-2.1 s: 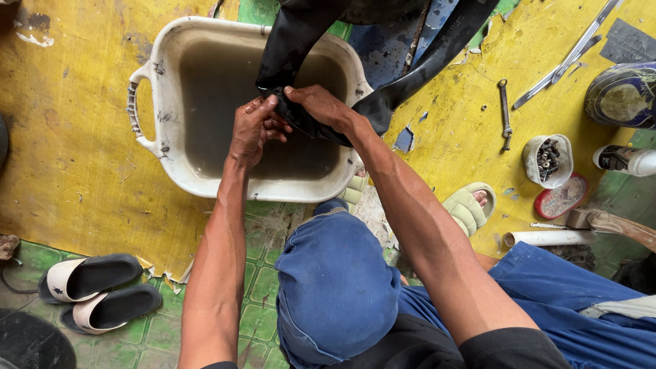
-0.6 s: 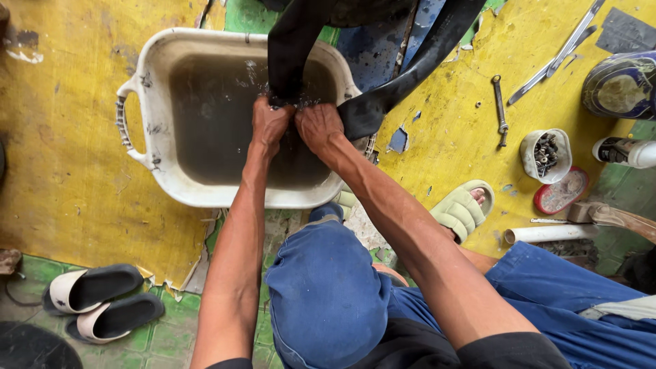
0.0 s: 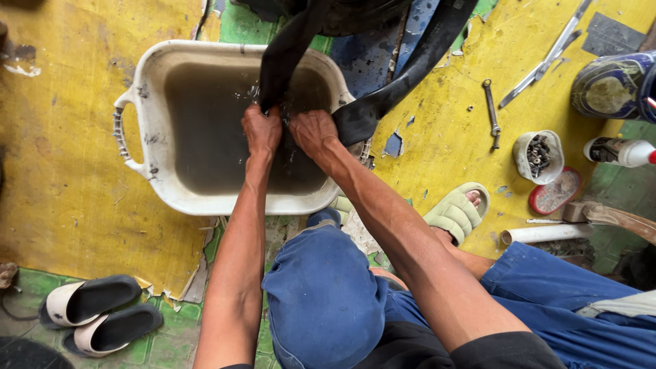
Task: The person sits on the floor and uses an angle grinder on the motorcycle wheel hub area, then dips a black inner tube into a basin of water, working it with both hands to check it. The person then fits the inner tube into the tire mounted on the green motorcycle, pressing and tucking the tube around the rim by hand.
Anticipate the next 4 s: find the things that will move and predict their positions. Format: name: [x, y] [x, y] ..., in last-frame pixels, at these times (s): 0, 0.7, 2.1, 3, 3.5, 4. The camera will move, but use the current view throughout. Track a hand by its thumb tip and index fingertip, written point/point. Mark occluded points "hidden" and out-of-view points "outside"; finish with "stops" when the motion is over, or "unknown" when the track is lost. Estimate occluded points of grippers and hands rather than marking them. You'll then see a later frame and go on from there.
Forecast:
white plastic basin: [244, 129] [244, 129] [244, 129] [250, 128] [252, 123] [231, 126]
black rubber inner tube: [343, 113] [342, 113] [312, 93] [297, 107] [322, 109] [340, 102]
left hand: [277, 102]/[270, 103] [286, 103]/[268, 96] [239, 81]/[246, 95] [172, 104]/[134, 93] [153, 116]/[139, 125] [136, 138]/[133, 157]
right hand: [292, 127]/[296, 129] [295, 135]/[294, 132] [291, 123]/[303, 117] [313, 122]/[323, 121] [336, 117]/[344, 116] [359, 108]/[368, 107]

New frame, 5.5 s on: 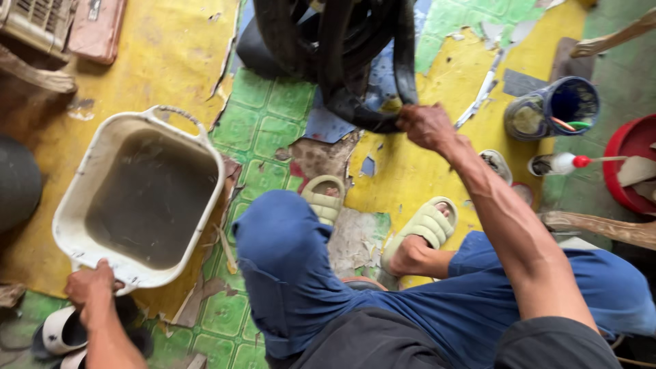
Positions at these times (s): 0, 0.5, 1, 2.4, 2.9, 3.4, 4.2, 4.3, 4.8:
white plastic basin: [140, 200] [127, 168] stops
black rubber inner tube: [369, 115] [361, 88] [359, 103] [378, 83] [358, 59] stops
left hand: [104, 252]/[101, 279] [126, 137]/[76, 118] [306, 52]/outside outside outside outside outside outside outside
right hand: [402, 114]/[407, 112] [398, 111]/[400, 109] [387, 139]/[387, 132] outside outside unknown

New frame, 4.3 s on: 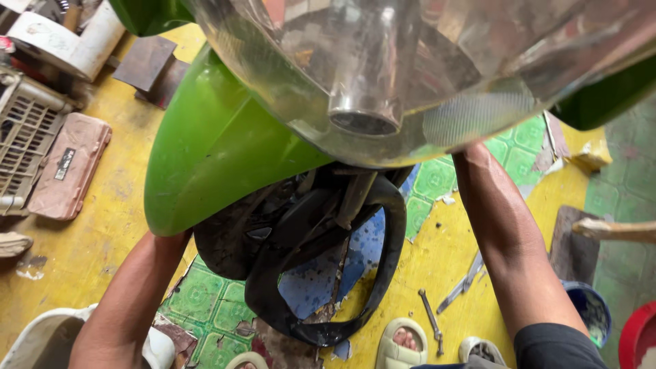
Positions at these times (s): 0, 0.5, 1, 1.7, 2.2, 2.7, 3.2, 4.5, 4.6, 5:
left hand: [214, 142]/[224, 134] [197, 148]/[206, 138] [171, 158]/[179, 144] [194, 145]/[195, 129] [204, 136]/[207, 122] [204, 138]/[208, 123] [208, 136]/[211, 122] [192, 159]/[195, 142] [191, 161]/[193, 144] [193, 174]/[184, 160]
right hand: [428, 76]/[414, 78] [414, 67]/[405, 67] [404, 80]/[399, 78] [447, 116]/[442, 104] [413, 48]/[401, 42] [415, 48]/[405, 41] [397, 44]/[388, 37] [398, 55]/[392, 47] [396, 56]/[390, 48] [381, 53]/[375, 45]

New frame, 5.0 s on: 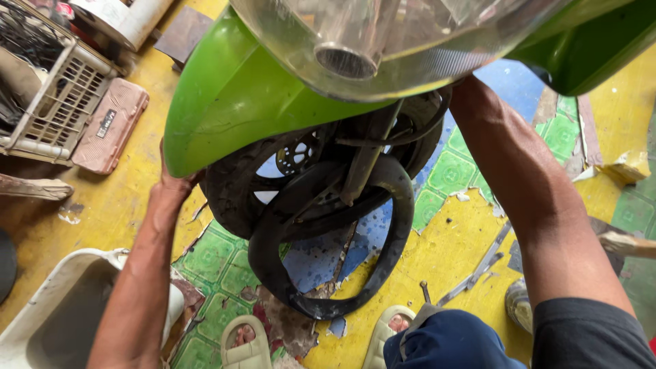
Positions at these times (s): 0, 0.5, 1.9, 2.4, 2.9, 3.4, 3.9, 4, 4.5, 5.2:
left hand: [214, 138]/[207, 124] [214, 146]/[209, 127] [205, 106]/[216, 89] [212, 116]/[214, 96] [207, 130]/[210, 113] [206, 128]/[203, 108] [196, 156]/[200, 160] [199, 167]/[201, 170] [210, 179]/[204, 159] [214, 163]/[218, 166]
right hand: [404, 36]/[400, 28] [406, 38]/[403, 29] [409, 53]/[409, 44] [405, 60]/[405, 50] [409, 73]/[407, 67] [416, 89]/[409, 73] [411, 83]/[403, 70] [408, 80]/[398, 73] [402, 70]/[396, 66] [403, 69]/[396, 62]

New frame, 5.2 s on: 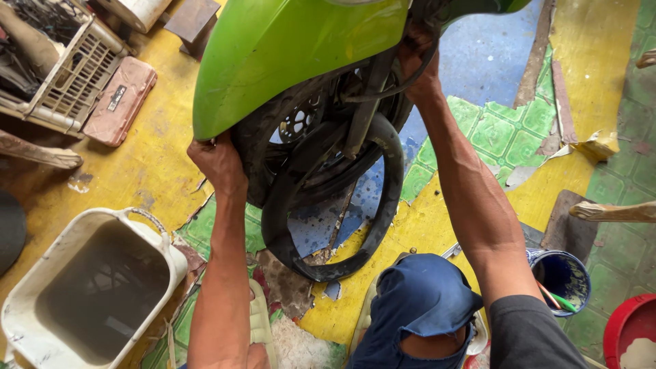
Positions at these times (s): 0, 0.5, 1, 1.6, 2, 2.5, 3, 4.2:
black rubber inner tube: hidden [246, 129] [274, 134] [274, 129] [284, 127] [308, 126] [318, 116] [315, 110]
left hand: [224, 117]/[227, 121] [229, 130]/[224, 123] [269, 174]/[270, 163] [276, 174]/[262, 166] [248, 200]/[243, 184] [262, 190]/[253, 167] [349, 171]/[348, 148] [362, 138]/[364, 127]
right hand: [393, 40]/[386, 32] [402, 44]/[397, 31] [404, 43]/[413, 17] [406, 48]/[408, 23] [403, 46]/[405, 18] [400, 39]/[394, 31] [401, 49]/[400, 39] [404, 61]/[403, 51]

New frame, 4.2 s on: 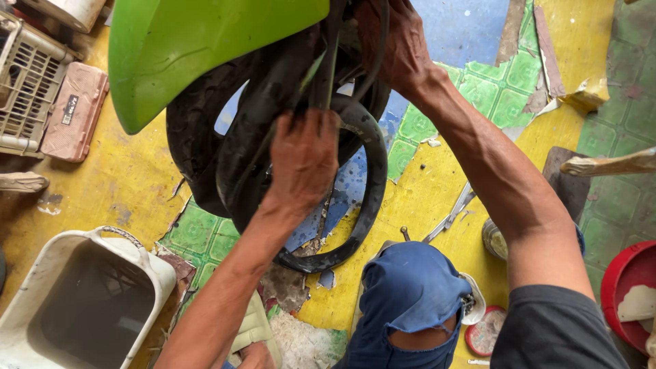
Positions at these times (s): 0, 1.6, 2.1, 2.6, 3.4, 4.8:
black rubber inner tube: [272, 97] [282, 72] [273, 70] [284, 80] [256, 135] [291, 112]
left hand: [326, 122]/[327, 110] [281, 101]/[275, 106] [277, 76]/[259, 65] [278, 90]/[271, 72] [242, 163]/[235, 131] [236, 206]/[204, 202]

